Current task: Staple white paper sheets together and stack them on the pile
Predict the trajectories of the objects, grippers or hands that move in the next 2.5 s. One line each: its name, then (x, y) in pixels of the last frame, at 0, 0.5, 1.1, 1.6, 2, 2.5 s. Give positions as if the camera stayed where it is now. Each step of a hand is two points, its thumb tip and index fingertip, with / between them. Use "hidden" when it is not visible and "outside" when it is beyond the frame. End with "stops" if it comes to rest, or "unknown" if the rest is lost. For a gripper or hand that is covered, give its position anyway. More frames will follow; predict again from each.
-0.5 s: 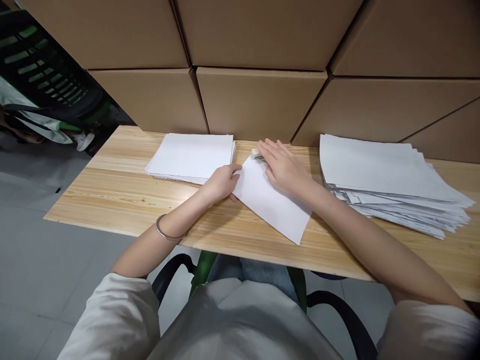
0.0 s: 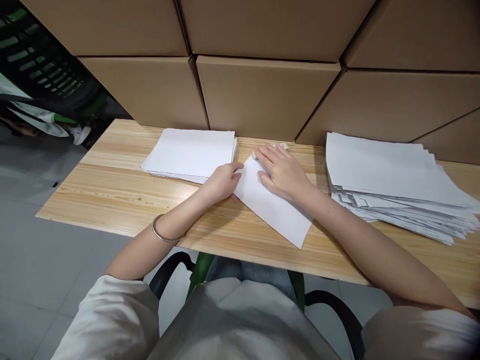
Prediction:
set of white paper sheets: (273, 200) (267, 208) (326, 143) (375, 166) (379, 166) (379, 166)
left hand: (239, 173)/(244, 168) (231, 177)/(240, 168) (250, 161)/(256, 148) (237, 154)/(242, 150) (229, 164)/(216, 154) (220, 161)/(219, 166)
right hand: (258, 170)/(253, 152) (245, 215)/(256, 159) (335, 177)/(310, 153) (372, 187)/(342, 173) (346, 178)/(335, 164) (273, 187)/(263, 184)

